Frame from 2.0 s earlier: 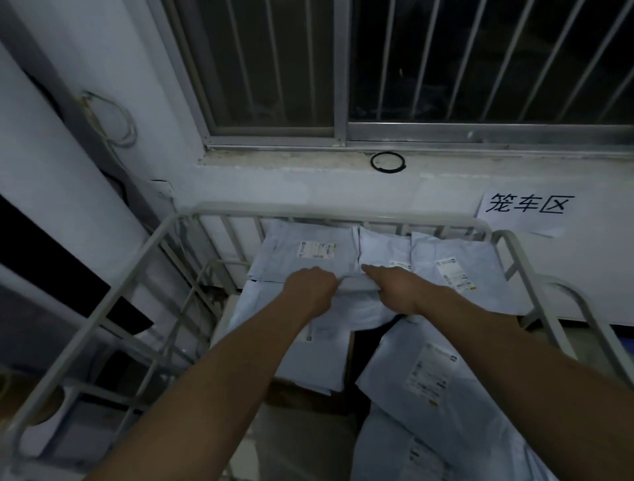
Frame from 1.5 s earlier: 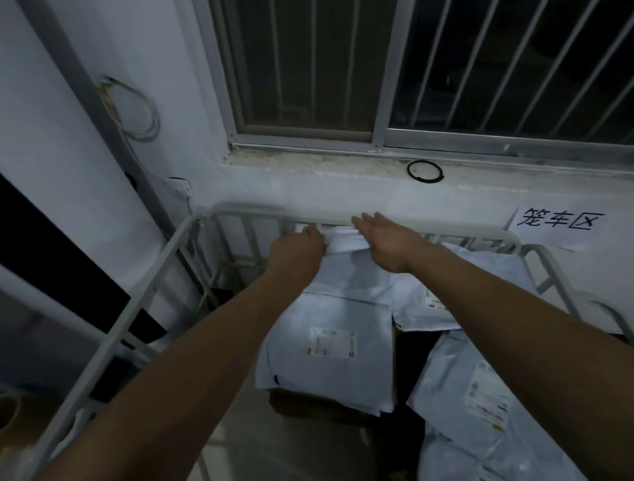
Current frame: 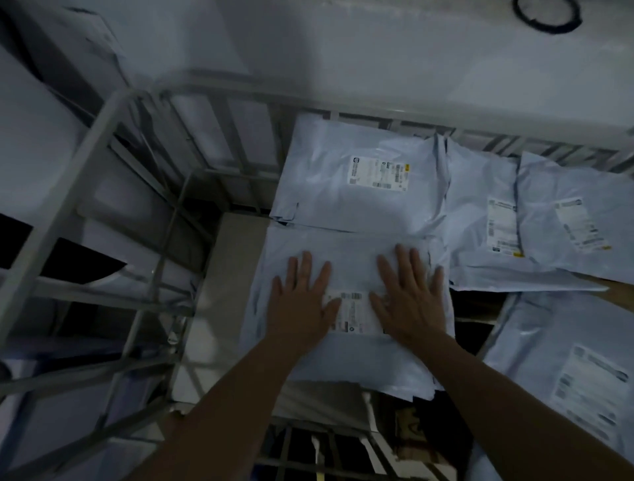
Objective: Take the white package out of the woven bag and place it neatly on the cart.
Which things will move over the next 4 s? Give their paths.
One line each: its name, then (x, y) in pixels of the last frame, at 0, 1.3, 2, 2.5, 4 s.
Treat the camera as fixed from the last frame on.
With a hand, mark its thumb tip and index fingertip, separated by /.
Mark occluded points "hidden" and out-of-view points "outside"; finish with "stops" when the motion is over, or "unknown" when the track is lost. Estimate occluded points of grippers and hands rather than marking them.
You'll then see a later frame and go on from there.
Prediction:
white mailer package with label: (575, 382) (575, 382) (575, 382) (575, 382) (560, 362)
left hand: (338, 297)/(324, 259) (336, 305)/(324, 267) (338, 303)/(326, 266) (339, 288)/(330, 245) (563, 479)/(565, 401)
right hand: (372, 294)/(383, 259) (366, 299)/(376, 266) (363, 295)/(375, 265) (390, 305)/(401, 270) outside/(609, 423)

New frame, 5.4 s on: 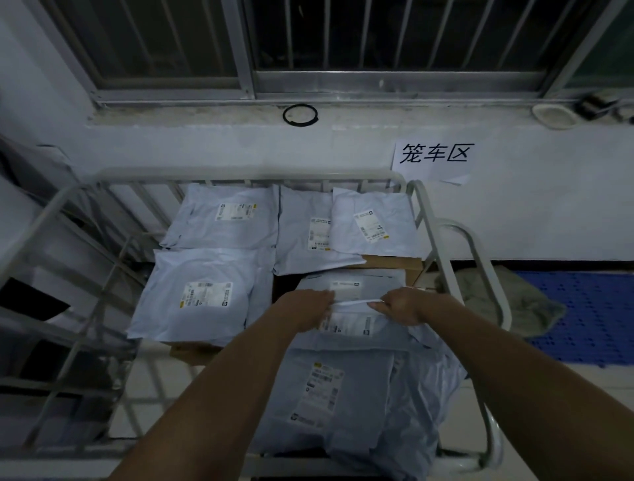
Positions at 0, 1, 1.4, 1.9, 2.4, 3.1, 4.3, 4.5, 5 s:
white mailer package with label: (349, 288) (326, 221) (330, 162) (316, 232) stops
left hand: (320, 310)/(327, 291) (291, 187)/(295, 184) (287, 153)/(296, 129) (300, 258)/(305, 243) (316, 227)/(305, 211) (318, 231)/(308, 214) (318, 232)/(307, 214) (317, 232)/(304, 218) (313, 268)/(302, 250)
right hand: (371, 304)/(381, 307) (366, 196)/(357, 189) (366, 162)/(353, 146) (346, 265)/(334, 242) (331, 224)/(335, 212) (321, 223)/(325, 208) (322, 224)/(325, 208) (323, 233)/(328, 218) (335, 260)/(334, 241)

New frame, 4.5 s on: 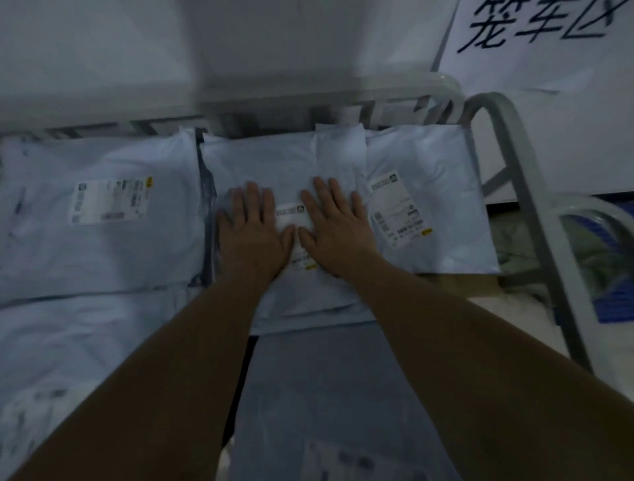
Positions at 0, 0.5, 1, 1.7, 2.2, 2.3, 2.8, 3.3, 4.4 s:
white mailer package with label: (337, 417) (337, 417) (337, 417) (359, 411) (362, 415) (371, 423) (463, 394) (540, 217) (397, 196)
left hand: (289, 224)/(261, 193) (281, 336)/(256, 288) (296, 453)/(282, 371) outside/(325, 441) outside/(304, 462) outside/(309, 456) outside/(343, 376) (457, 139)/(428, 95) (369, 287)/(366, 220)
right hand: (300, 227)/(308, 190) (328, 314)/(324, 262) (361, 476)/(380, 367) outside/(370, 446) outside outside outside outside (446, 278)/(444, 226)

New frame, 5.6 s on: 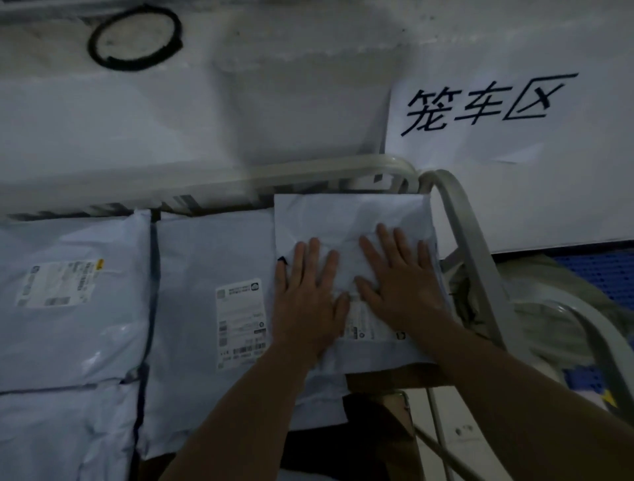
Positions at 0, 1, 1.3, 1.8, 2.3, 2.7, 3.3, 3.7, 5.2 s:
left hand: (346, 292)/(330, 254) (343, 293)/(328, 254) (342, 292)/(328, 253) (331, 290)/(323, 247) (221, 463)/(205, 399) outside outside outside outside
right hand: (359, 279)/(368, 237) (358, 279)/(368, 238) (357, 279)/(367, 238) (362, 281)/(370, 247) outside/(362, 386) outside outside outside (245, 322)/(143, 136)

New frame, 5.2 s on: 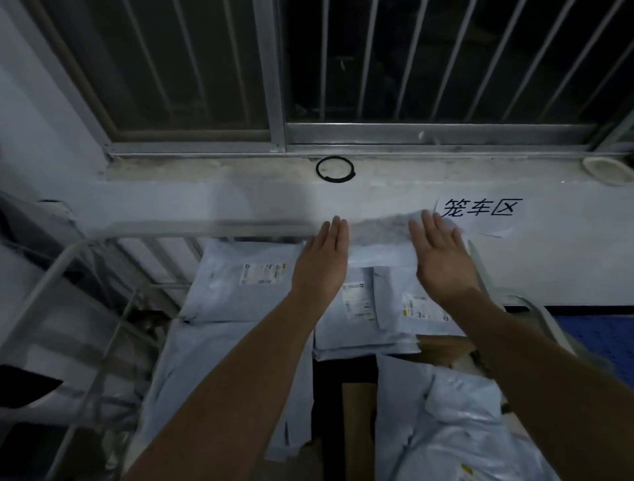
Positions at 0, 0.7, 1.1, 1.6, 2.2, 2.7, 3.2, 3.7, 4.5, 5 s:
white mailer package with label: (381, 241) (356, 296) (353, 293) stops
crumpled white mailer package: (471, 451) (471, 451) (471, 451) (471, 451) (471, 451) (471, 451) (471, 451) (471, 451) (443, 471) (409, 454)
left hand: (328, 254)/(337, 214) (347, 331)/(334, 314) (332, 286)/(321, 270) (332, 291)/(320, 272) (333, 293)/(320, 272) (334, 292)/(321, 272) (331, 334)/(316, 313) (376, 409)/(359, 373) outside/(428, 471) outside
right hand: (432, 256)/(419, 217) (378, 324)/(387, 308) (370, 283)/(376, 266) (371, 287)/(376, 270) (370, 287)/(377, 270) (371, 288)/(378, 270) (380, 306)/(383, 289) (427, 422)/(417, 396) outside/(493, 476) outside

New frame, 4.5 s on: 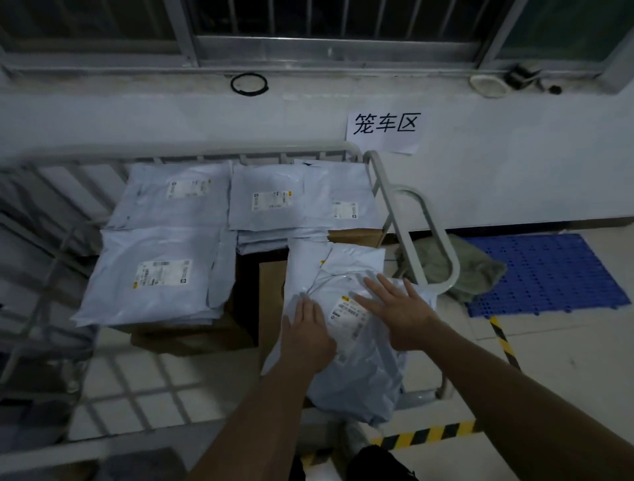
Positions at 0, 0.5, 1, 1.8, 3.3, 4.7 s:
crumpled white mailer package: (352, 332) (317, 320) (316, 297) (320, 264) (342, 155) (340, 248)
left hand: (331, 334)/(314, 299) (417, 400)/(344, 355) (338, 348)/(315, 319) (317, 297)/(309, 259) (275, 137)/(293, 104) (326, 196)/(318, 177)
right hand: (387, 333)/(354, 289) (419, 366)/(383, 326) (411, 338)/(382, 306) (389, 269)/(382, 253) (352, 135)/(346, 125) (328, 191)/(336, 175)

